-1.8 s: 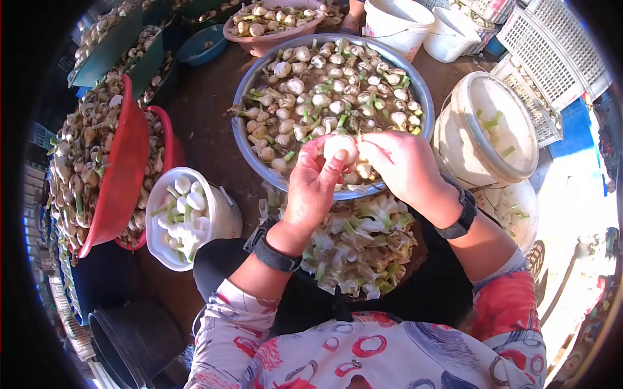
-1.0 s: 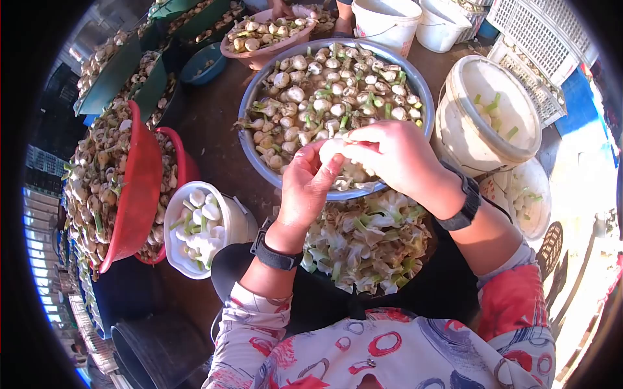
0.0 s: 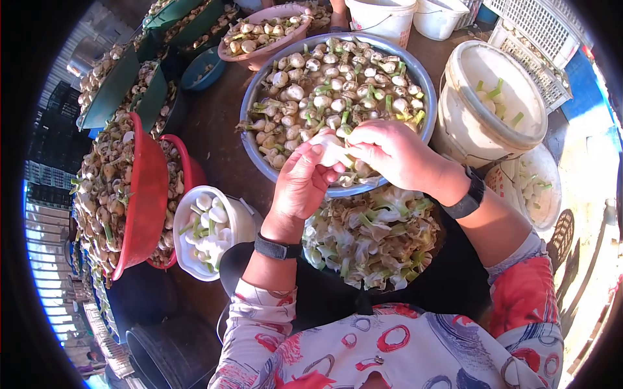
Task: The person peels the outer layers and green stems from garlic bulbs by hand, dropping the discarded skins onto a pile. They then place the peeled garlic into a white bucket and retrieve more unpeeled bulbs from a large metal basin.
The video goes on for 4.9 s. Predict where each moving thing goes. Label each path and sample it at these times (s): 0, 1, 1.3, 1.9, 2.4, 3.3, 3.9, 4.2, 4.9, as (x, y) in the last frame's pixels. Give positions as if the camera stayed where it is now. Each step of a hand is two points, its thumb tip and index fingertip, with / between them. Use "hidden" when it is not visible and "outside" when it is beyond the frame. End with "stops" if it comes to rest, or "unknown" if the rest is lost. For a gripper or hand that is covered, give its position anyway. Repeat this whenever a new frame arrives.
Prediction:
white garlic bulb with green stem: (328, 150) (331, 162) (331, 153) (323, 151) (272, 146) (324, 152) (557, 166) hidden hidden
left hand: (315, 146)/(331, 133) (336, 169)/(332, 143) (336, 162)/(330, 133) (331, 156)/(341, 143) (250, 141)/(270, 133) (308, 153)/(308, 149) (338, 172)/(330, 175) (345, 176)/(346, 174) (363, 186)/(358, 181)
right hand: (357, 146)/(356, 148) (363, 144)/(374, 155) (347, 154)/(358, 166) (339, 154)/(349, 170) (349, 180)/(363, 200) (346, 165)/(346, 165) (562, 158)/(565, 158) (488, 105)/(492, 109) (381, 134)/(381, 135)

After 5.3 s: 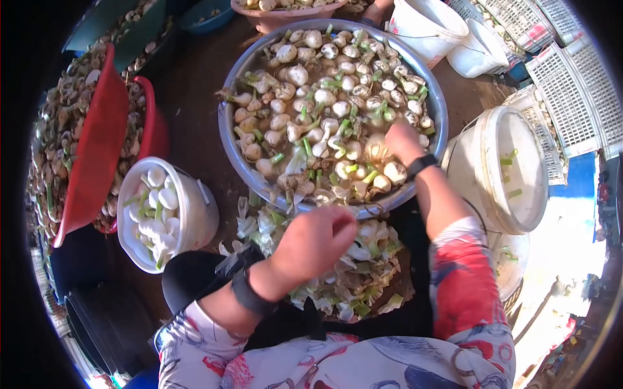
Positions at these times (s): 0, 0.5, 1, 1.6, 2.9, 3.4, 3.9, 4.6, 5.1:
large garlic bulb with green stem: hidden (347, 179) (336, 205) (326, 228) (323, 191) (356, 227) (218, 189) hidden hidden
left hand: (353, 233)/(349, 229) (338, 179)/(354, 176) (348, 223)/(332, 186) (309, 231)/(338, 196) (347, 221)/(330, 151) (342, 230)/(372, 199) (198, 165)/(207, 158) (318, 238)/(315, 233) (327, 178)/(309, 147)
right hand: (390, 135)/(392, 137) (384, 186)/(376, 170) (372, 221)/(382, 224) (388, 197)/(391, 201) (346, 211)/(340, 227) (415, 175)/(388, 167) (357, 242)/(371, 232) (355, 152)/(352, 144) (343, 115)/(328, 129)

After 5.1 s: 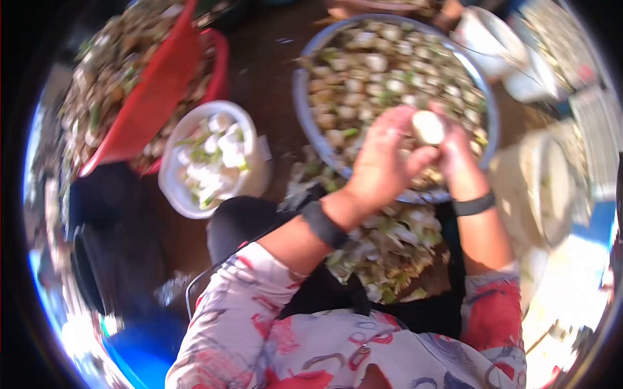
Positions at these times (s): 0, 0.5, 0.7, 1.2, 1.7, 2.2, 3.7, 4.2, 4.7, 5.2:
white garlic bulb with green stem: (427, 127) (439, 173) (431, 174) (412, 154) (423, 177) (439, 204) (468, 188) (450, 157) (480, 203) (464, 182)
left hand: (425, 148)/(414, 119) (441, 177)/(443, 146) (435, 181)/(438, 153) (414, 125)/(424, 129) (446, 179)/(436, 161) (457, 199)/(437, 193) (482, 201)/(475, 172) (469, 178)/(454, 151) (484, 207)/(488, 188) (458, 202)/(462, 185)
right hand: (435, 103)/(419, 112) (457, 190)/(461, 193) (447, 192)/(452, 199) (448, 185)/(443, 199) (456, 188)/(453, 193) (447, 215)/(451, 215) (506, 181)/(498, 175) (474, 200)/(474, 193) (532, 179)/(524, 183) (502, 175)/(489, 169)

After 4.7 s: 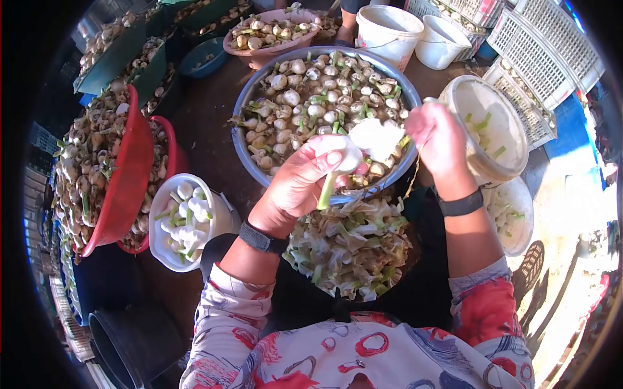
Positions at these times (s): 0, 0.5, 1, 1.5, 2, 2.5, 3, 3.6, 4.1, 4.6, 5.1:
white garlic bulb with green stem: (342, 156) (341, 151) (324, 147) (300, 164) hidden hidden hidden hidden hidden hidden hidden
white garlic bulb with green stem: hidden hidden hidden hidden hidden hidden (341, 118) (314, 152) (303, 148) (304, 153) (331, 158)
left hand: (335, 155)/(353, 143) (345, 168)/(344, 155) (303, 153)/(298, 149) (281, 175)/(284, 163) (191, 177)/(180, 164) (348, 195)/(343, 184) (328, 145)/(313, 130) (309, 139)/(307, 138) (279, 133)/(293, 135) (281, 131)/(309, 132) (338, 165)/(332, 136)
right hand: (416, 118)/(412, 126) (369, 128)/(358, 132) (348, 168)/(357, 165) (373, 163)/(367, 163) (372, 149)/(378, 152) (349, 140)/(351, 135) (346, 97)/(338, 107) (333, 154)/(344, 162) (338, 164)/(345, 172) (325, 151)/(330, 163) (352, 141)/(351, 146)

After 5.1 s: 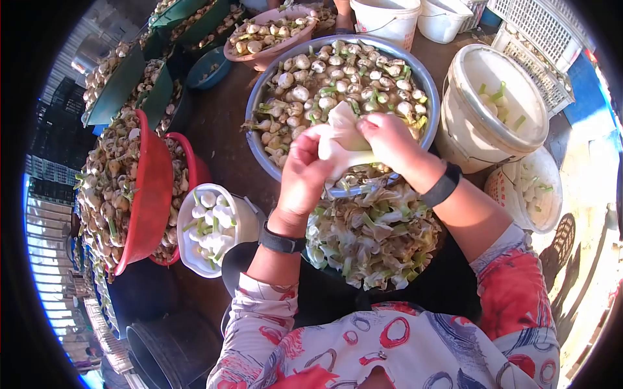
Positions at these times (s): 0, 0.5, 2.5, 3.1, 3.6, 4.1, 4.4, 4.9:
white garlic bulb with green stem: (336, 153) (224, 160) hidden hidden hidden hidden hidden hidden
white garlic bulb with green stem: hidden hidden hidden (352, 153) (324, 143) (344, 162) (329, 147) (322, 159)
left hand: (343, 158)/(335, 129) (205, 148)/(216, 140) (231, 139)/(225, 126) (257, 149)/(239, 126) (324, 143)/(327, 131) (324, 146)/(344, 151) (308, 133)/(335, 135) (302, 136)/(326, 139)
right hand: (359, 131)/(359, 136) (368, 139)/(373, 138) (346, 223)/(348, 213) (343, 145)/(353, 144) (346, 131)/(348, 153) (365, 164)/(375, 170) (360, 137)/(367, 147) (362, 155)/(366, 159)

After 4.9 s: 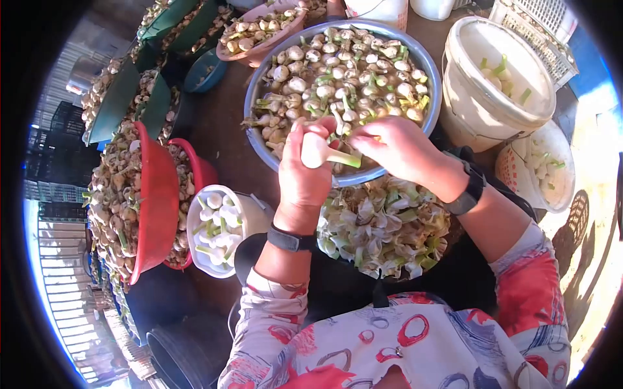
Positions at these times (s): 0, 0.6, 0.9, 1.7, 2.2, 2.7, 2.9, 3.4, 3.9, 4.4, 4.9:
white garlic bulb with green stem: (314, 151) (333, 160) (334, 163) (345, 134) (337, 148) (353, 147) (322, 142) (538, 127) hidden hidden hidden
left hand: (291, 129)/(316, 129) (318, 132)/(346, 147) (319, 134)/(347, 148) (352, 151)/(349, 143) (356, 155)/(343, 132) (361, 145)/(364, 130) (319, 134)/(328, 128) (344, 148)/(357, 144) (320, 127)/(338, 118) (274, 120)/(290, 114) (297, 115)/(295, 109)
right hand: (357, 142)/(362, 146) (357, 169)/(366, 170) (357, 173)/(365, 170) (366, 146)/(376, 143) (360, 143)/(366, 142) (369, 118)/(364, 113) (398, 115)/(403, 114) (539, 110)/(541, 119) (460, 114)/(458, 112) (354, 98)/(360, 100) (321, 77)/(320, 86)

